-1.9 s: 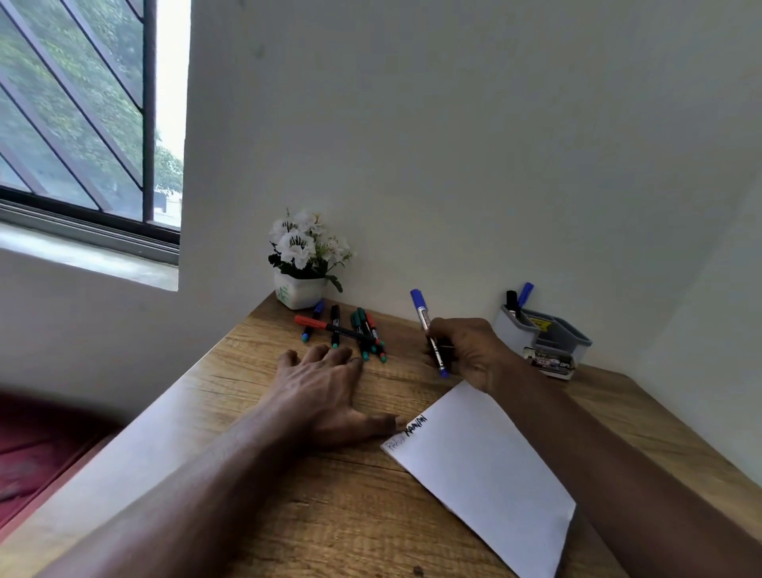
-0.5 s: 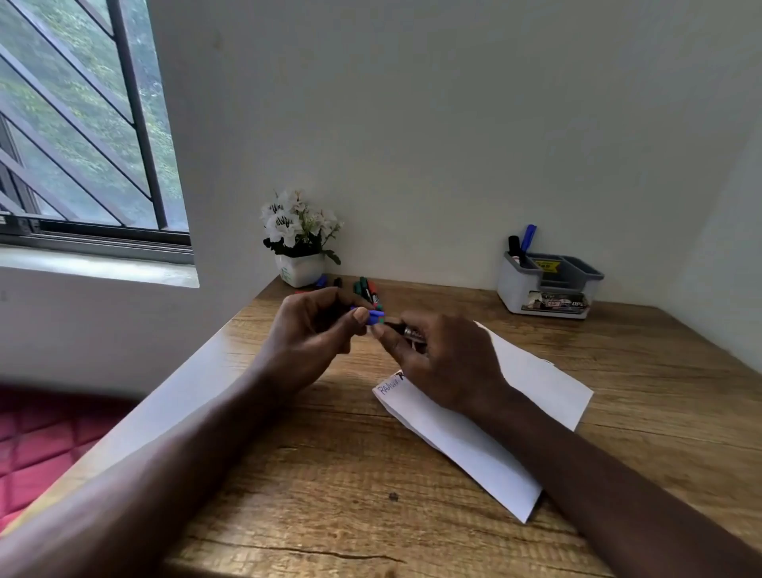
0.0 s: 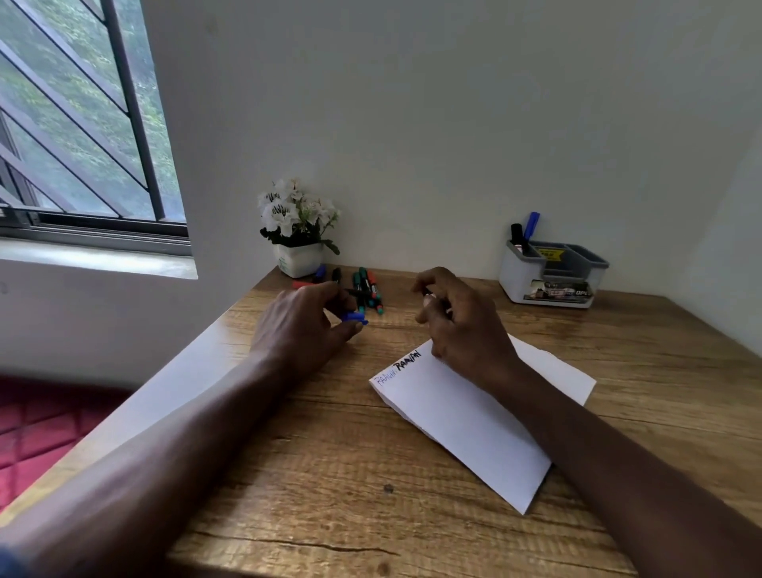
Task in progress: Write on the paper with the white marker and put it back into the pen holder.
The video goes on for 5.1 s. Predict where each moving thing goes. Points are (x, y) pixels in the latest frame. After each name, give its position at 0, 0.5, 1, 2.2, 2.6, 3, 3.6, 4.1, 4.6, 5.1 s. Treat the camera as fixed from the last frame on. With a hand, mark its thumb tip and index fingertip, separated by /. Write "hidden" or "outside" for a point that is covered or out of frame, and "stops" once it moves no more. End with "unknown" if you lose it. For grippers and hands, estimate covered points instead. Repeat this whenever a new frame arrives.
blue marker: (433, 300) (450, 343) (446, 332) (460, 338) (460, 338) (460, 339) (465, 334) (463, 334) (467, 330) (467, 329)
blue marker cap: (355, 318) (368, 335) (360, 336) stops
left hand: (362, 323)/(354, 305) (371, 328)/(356, 310) (385, 368)/(327, 309) (384, 373)/(331, 320) stops
right hand: (431, 297)/(413, 287) (442, 307)/(417, 302) (449, 317)/(428, 284) (420, 356)/(429, 359) (418, 358)/(435, 364) (418, 358)/(435, 363) (423, 349)/(436, 354) (423, 352)/(437, 355) (425, 345)/(441, 349) (426, 344)/(439, 348)

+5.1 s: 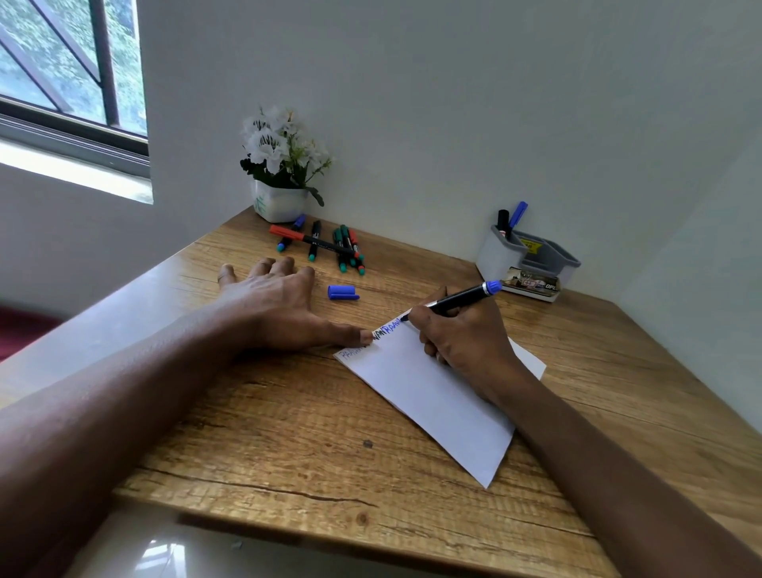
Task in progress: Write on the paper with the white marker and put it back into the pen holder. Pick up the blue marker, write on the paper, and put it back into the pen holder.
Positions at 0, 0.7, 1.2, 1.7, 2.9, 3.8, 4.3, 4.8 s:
blue marker: (454, 301) (452, 302) (468, 296) (468, 288) (454, 288) (477, 271) (496, 274) (542, 191)
blue marker cap: (342, 292) (342, 292) (351, 295) (352, 262) (377, 284) (423, 252) (513, 229) (563, 156)
left hand: (368, 332)/(312, 272) (369, 330)/(313, 271) (358, 283)/(344, 245) (366, 271)/(365, 258) (386, 302)/(386, 289) (391, 266)/(374, 274) (387, 320)/(351, 277) (385, 319)/(361, 277)
right hand: (411, 310)/(422, 316) (412, 309)/(422, 314) (433, 291)/(422, 289) (432, 279)/(429, 277) (423, 283)/(411, 288) (463, 250)/(431, 251) (495, 260)/(495, 235) (547, 186)/(569, 141)

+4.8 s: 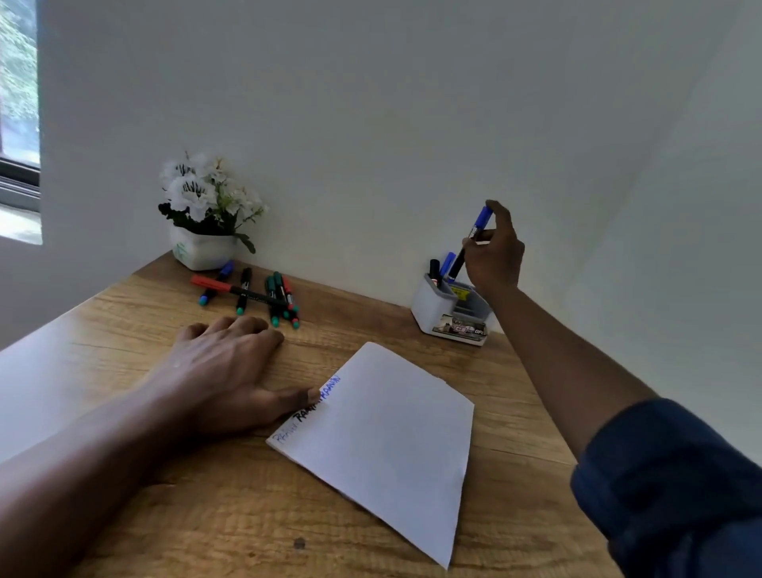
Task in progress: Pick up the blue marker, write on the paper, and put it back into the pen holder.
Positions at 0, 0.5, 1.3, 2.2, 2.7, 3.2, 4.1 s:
blue marker: (468, 247) (444, 268) (444, 275) stops
blue marker cap: (483, 217) (445, 263) stops
red marker with black barrel: (242, 293) (242, 293) (232, 290) (367, 351) (375, 373) (394, 355) (420, 374)
red marker cap: (211, 284) (211, 284) (205, 282) (334, 332) (322, 349) (298, 315) (288, 355)
left hand: (320, 392)/(294, 334) (322, 391)/(294, 331) (316, 391)/(287, 339) (304, 335)/(299, 296) (329, 354)/(337, 341) (301, 320)/(309, 305) (300, 335)/(256, 302)
right hand: (472, 242)/(488, 204) (437, 280)/(448, 273) (241, 285)/(257, 285) (358, 347)/(349, 331) (336, 358)/(321, 348) (361, 338)/(342, 332) (364, 334)/(368, 347)

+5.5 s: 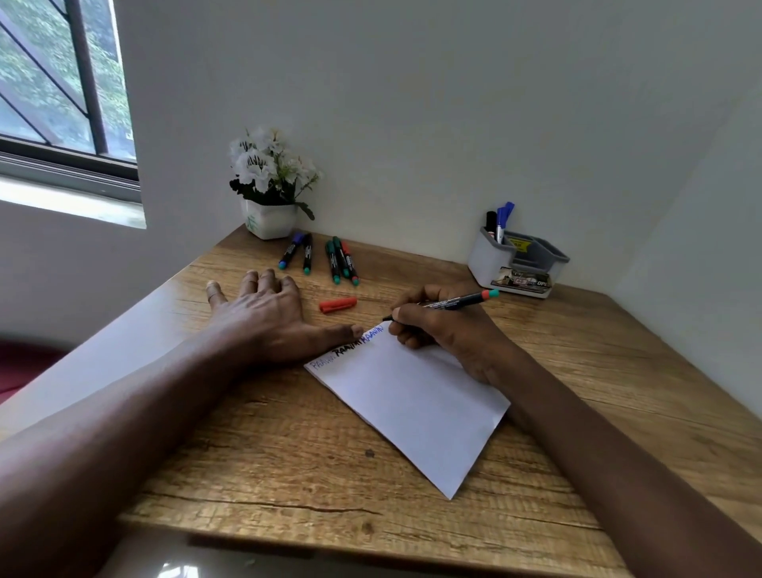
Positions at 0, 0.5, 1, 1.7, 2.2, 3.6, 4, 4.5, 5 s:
red marker with black barrel: (445, 305) (441, 295) (440, 292) (439, 294) (442, 292) (447, 290) (445, 289) (468, 287) (463, 295)
red marker cap: (337, 304) (337, 304) (337, 304) (337, 304) (337, 304) (337, 304) (337, 304) (337, 304) (350, 291)
left hand: (359, 327)/(289, 274) (357, 327)/(288, 272) (356, 328)/(289, 273) (357, 329)/(290, 274) (357, 329)/(292, 275) (359, 328)/(292, 275) (359, 327)/(291, 275) (359, 298)/(327, 270) (348, 293)/(343, 290)
right hand: (397, 315)/(396, 316) (396, 312)/(409, 318) (395, 314)/(409, 321) (395, 315)/(409, 321) (398, 313)/(411, 320) (401, 307)/(413, 314) (399, 306)/(413, 314) (420, 293)/(413, 299) (423, 283)/(411, 280)

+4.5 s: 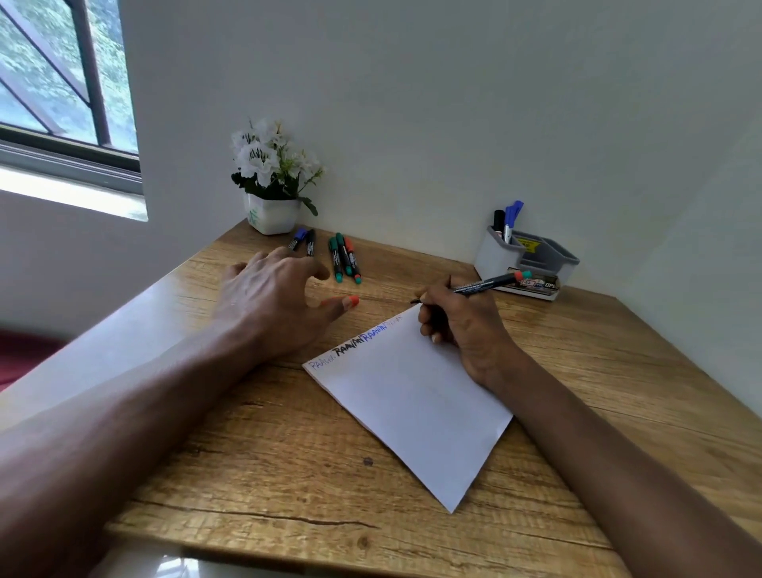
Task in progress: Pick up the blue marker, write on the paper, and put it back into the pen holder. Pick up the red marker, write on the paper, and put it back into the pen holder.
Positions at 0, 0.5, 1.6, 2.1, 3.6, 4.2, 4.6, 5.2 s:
red marker with black barrel: (474, 288) (471, 296) (450, 297) (445, 288) (522, 208) (505, 225) stops
red marker cap: (350, 301) (352, 290) (391, 302) (385, 294) (529, 190) (506, 217) stops
red marker with black barrel: (352, 260) (352, 260) (352, 260) (352, 260) (352, 260) (352, 260) (352, 260) (388, 236)
red marker cap: (349, 244) (349, 244) (349, 244) (349, 244) (349, 244) (349, 244) (349, 244) (369, 213)
left hand: (361, 298)/(329, 268) (350, 292)/(345, 289) (382, 311)/(384, 301) (379, 298)/(382, 297) (356, 316)/(301, 266) stops
right hand: (424, 294)/(417, 300) (428, 284)/(415, 280) (410, 295)/(406, 304) (404, 281)/(394, 294) (519, 211)/(536, 170) (500, 209)/(510, 175) (364, 239)/(363, 240) (378, 232)/(379, 221)

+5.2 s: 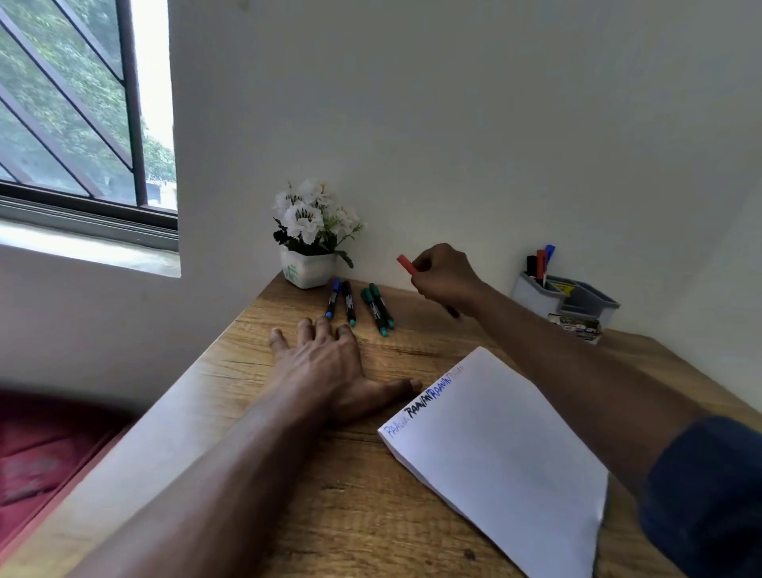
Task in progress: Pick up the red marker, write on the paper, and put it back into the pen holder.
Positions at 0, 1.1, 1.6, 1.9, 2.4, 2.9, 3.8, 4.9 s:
red marker with black barrel: (429, 287) (473, 365) (523, 335) (540, 320) (504, 381) (520, 359) (508, 349) (512, 344)
red marker cap: (407, 265) (438, 348) (411, 352) (402, 357) stops
left hand: (415, 379)/(344, 321) (450, 354)/(450, 340) (406, 343)/(400, 336) (396, 354)/(390, 351) (424, 346)/(356, 311) (435, 386)/(354, 327) (426, 388)/(353, 328) (429, 388)/(354, 331)
right hand: (418, 283)/(416, 272) (454, 362)/(435, 344) (505, 336)/(490, 315) (527, 336)/(492, 302) (456, 392)/(464, 352) (481, 339)/(459, 356) (457, 367)/(460, 369) (460, 363)/(473, 370)

